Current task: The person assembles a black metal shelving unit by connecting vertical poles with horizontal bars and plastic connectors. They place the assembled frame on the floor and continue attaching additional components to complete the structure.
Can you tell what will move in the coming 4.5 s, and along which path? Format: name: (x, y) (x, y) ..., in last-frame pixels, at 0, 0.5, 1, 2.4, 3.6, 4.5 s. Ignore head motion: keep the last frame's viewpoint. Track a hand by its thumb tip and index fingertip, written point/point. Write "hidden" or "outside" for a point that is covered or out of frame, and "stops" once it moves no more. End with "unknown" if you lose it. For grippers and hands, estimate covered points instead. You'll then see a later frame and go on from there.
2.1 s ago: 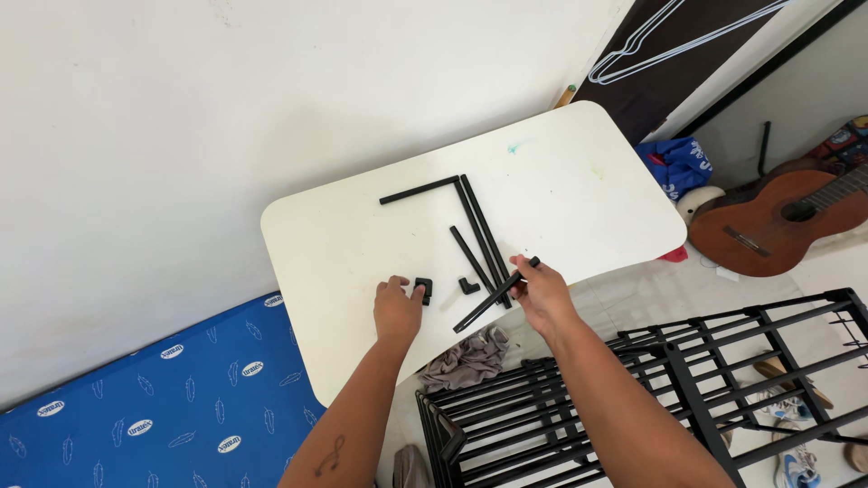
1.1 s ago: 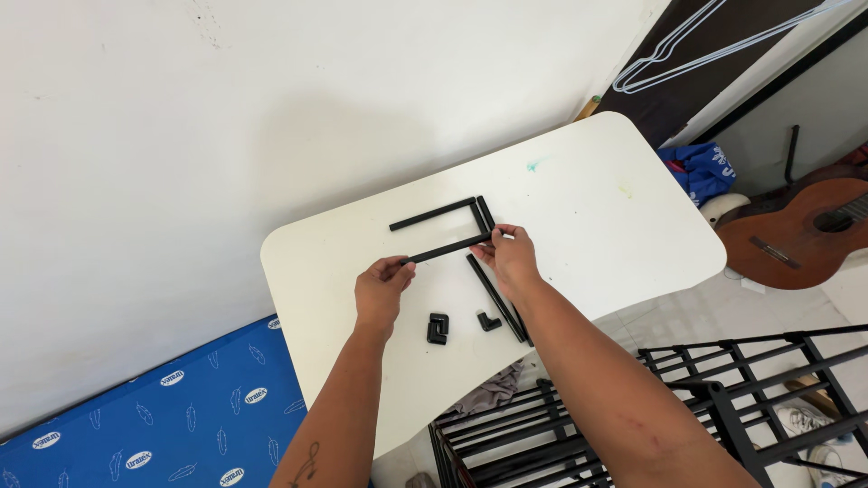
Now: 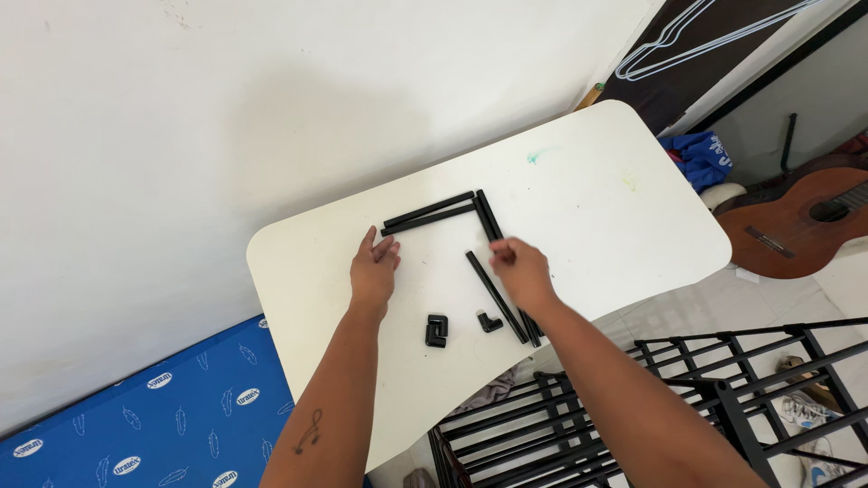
black elbow connector: outside outside outside hidden (468, 361) (473, 398)
black metal shelving frame: (703, 427) (703, 427) (703, 427) (703, 427) (703, 427) (691, 409)
left hand: (391, 248)/(373, 228) (415, 299)/(413, 280) outside/(427, 443) outside (469, 372)/(456, 355) (492, 476)/(470, 454)
right hand: (496, 263)/(492, 251) (499, 335)/(502, 322) (483, 476)/(472, 447) outside/(446, 482) outside/(451, 476) outside

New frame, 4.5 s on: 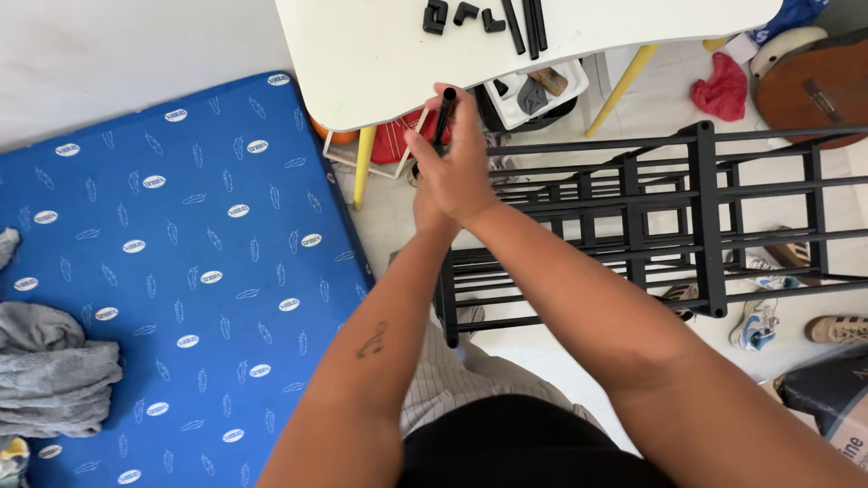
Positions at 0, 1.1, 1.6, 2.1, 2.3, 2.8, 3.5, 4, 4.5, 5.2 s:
short black tube: (443, 119) (444, 141) (448, 140) (450, 156) (451, 155) (456, 155) (460, 152) (458, 147) (462, 142) (457, 149)
black metal shelving frame: (678, 228) (684, 240) (692, 237) (689, 240) (691, 241) (696, 241) (694, 237) (690, 234) (694, 236) (683, 241)
left hand: (471, 180)/(455, 159) (453, 173)/(431, 164) (459, 185)/(432, 162) (456, 184)/(428, 155) (459, 187)/(430, 159) (461, 187)/(434, 159) (463, 188)/(436, 160) (460, 189)/(434, 158) (462, 191)/(438, 159) (479, 196)/(458, 189)
right hand: (409, 139)/(438, 93) (415, 120)/(445, 138) (415, 103)/(442, 149) (425, 115)/(448, 156) (427, 112)/(450, 156) (435, 114)/(452, 157) (436, 111)/(458, 152) (434, 103)/(458, 148) (439, 101)/(463, 148) (419, 108)/(450, 145)

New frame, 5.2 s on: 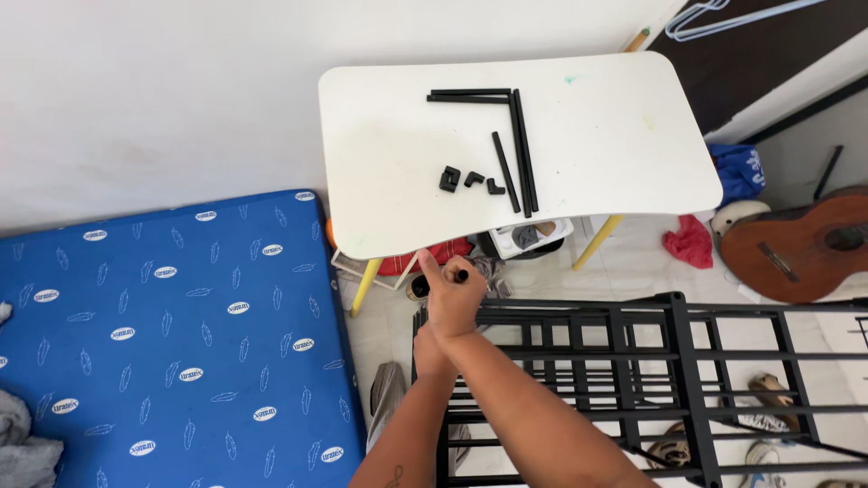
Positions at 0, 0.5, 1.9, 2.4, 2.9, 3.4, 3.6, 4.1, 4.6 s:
short black tube: (454, 289) (448, 295) (445, 298) (446, 295) (441, 305) (436, 303) (439, 295) (444, 285) (447, 296)
black metal shelving frame: (665, 386) (664, 393) (666, 395) (661, 403) (661, 408) (655, 401) (656, 415) (665, 395) (669, 398)
left hand: (471, 326)/(452, 316) (446, 328)/(427, 289) (442, 332)/(423, 292) (445, 329)/(423, 297) (452, 337)/(443, 331) (457, 329)/(446, 320) (453, 326)/(441, 311) (447, 318)/(429, 291) (450, 321)/(428, 283)
right hand: (426, 253)/(449, 285) (428, 266)/(442, 296) (426, 265)/(438, 296) (426, 281)/(437, 289) (427, 271)/(432, 303) (417, 271)/(428, 302) (419, 262)/(431, 297) (423, 254)/(431, 289) (429, 255)/(439, 291)

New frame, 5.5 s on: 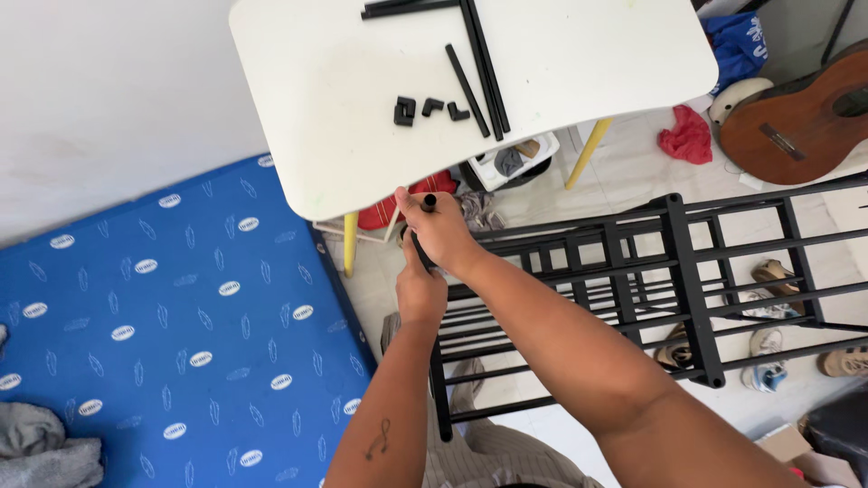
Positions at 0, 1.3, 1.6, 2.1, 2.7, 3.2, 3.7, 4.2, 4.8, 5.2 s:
short black tube: (468, 91) (468, 91) (468, 91) (468, 91) (468, 91) (443, 104) (398, 108) (372, 104) stops
short black tube: (425, 232) (482, 172) (483, 161) (476, 99) (473, 110) (451, 106) (404, 99) (376, 92) stops
long black tube: (488, 61) (488, 61) (488, 61) (488, 61) (488, 61) (488, 61) (488, 61) (488, 61) (496, 74) (495, 80)
black elbow connector: (457, 113) (457, 113) (457, 113) (457, 113) (457, 113) (431, 132) (394, 127) (365, 116) stops
black elbow connector: (431, 106) (431, 106) (431, 106) (431, 106) (431, 106) (428, 104) (381, 100) (352, 87) (334, 73) (334, 73)
black elbow connector: (408, 104) (408, 104) (408, 104) (408, 104) (415, 115) (407, 107) (371, 107) (340, 98) stops
black elbow connector: (401, 118) (401, 118) (401, 118) (401, 118) (410, 129) hidden hidden hidden (344, 114) (344, 114)
black metal shelving frame: (667, 294) (659, 310) (656, 303) stops
left hand: (434, 267)/(407, 231) (432, 228)/(424, 221) (482, 218)/(473, 204) (450, 168)/(435, 142) (413, 159)/(406, 110) (436, 167)/(427, 108) (398, 151)/(394, 108) (374, 137)/(358, 94) (366, 148)/(344, 83) (365, 147)/(342, 85)
right hand: (396, 192)/(419, 231) (472, 167)/(477, 134) (474, 157)/(474, 142) (476, 137)/(487, 125) (493, 127)/(492, 110) (450, 145)/(451, 114) (408, 143)/(406, 111) (385, 135)/(380, 106) (480, 126)/(510, 87) (483, 128)/(500, 100)

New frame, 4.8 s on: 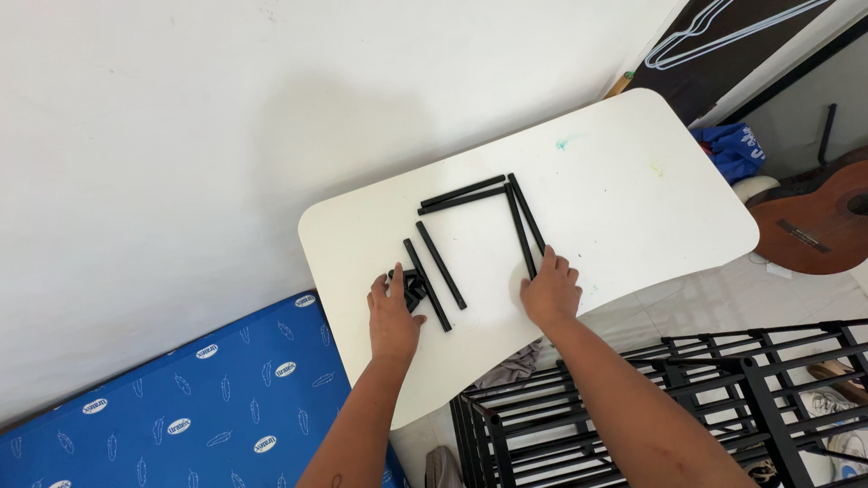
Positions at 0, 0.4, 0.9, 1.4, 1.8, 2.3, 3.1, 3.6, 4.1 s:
short black tube: (461, 201) (461, 201) (461, 201) (461, 201) (461, 201) (475, 222) (408, 264) (382, 309) (383, 338)
short black tube: (462, 191) (462, 191) (462, 191) (462, 191) (462, 191) (461, 177) (417, 260) (389, 302) (387, 327)
long black tube: (526, 251) (533, 249) (459, 273) (434, 298) stops
long black tube: (540, 241) (539, 246) (465, 267) (439, 287) (443, 280) stops
left hand: (422, 322)/(398, 264) (421, 321)/(396, 266) (418, 318)/(391, 268) (404, 313)/(383, 276) (406, 316)/(379, 276) (413, 317)/(372, 271) (381, 295)/(363, 282) (386, 311)/(360, 296) (389, 320)/(362, 303)
right hand: (527, 283)/(551, 246) (531, 287)/(543, 258) (468, 301)/(470, 268) (445, 312)/(439, 283) (453, 295)/(449, 263) (478, 220)/(446, 171) (436, 287)/(430, 242) (393, 345)/(393, 301) (422, 363)/(425, 329)

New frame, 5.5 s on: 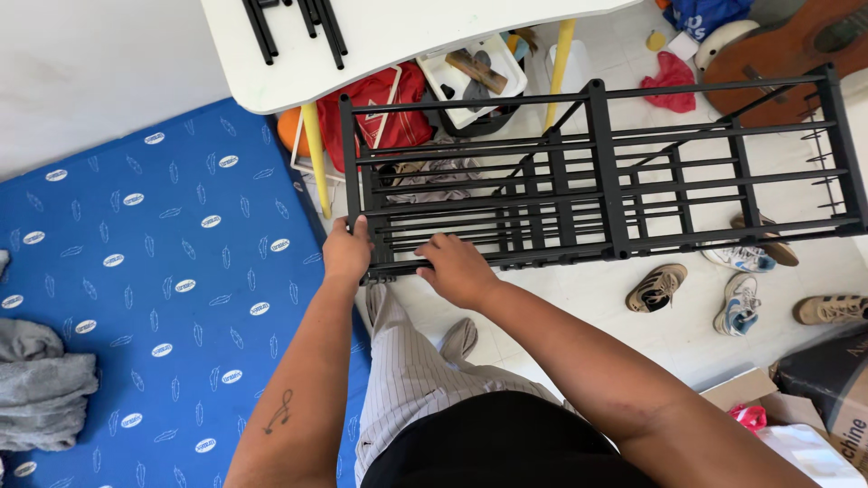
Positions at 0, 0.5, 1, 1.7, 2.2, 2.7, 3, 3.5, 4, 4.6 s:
left hand: (363, 218)/(355, 223) (360, 224)/(364, 243) (361, 221)/(350, 238) (359, 265)/(366, 267) (349, 259)/(369, 269) (351, 255)/(371, 269) (351, 257)/(371, 273) (353, 257)/(375, 271) (355, 255)/(378, 269) (356, 235)/(374, 253)
right hand: (419, 275)/(418, 255) (413, 273)/(421, 272) (431, 270)/(440, 269) (452, 271)/(461, 268) (369, 288)/(376, 290) (367, 287)/(369, 282) (363, 286)/(369, 283) (359, 299)/(364, 285) (360, 296)/(371, 286) (373, 284)/(388, 283)

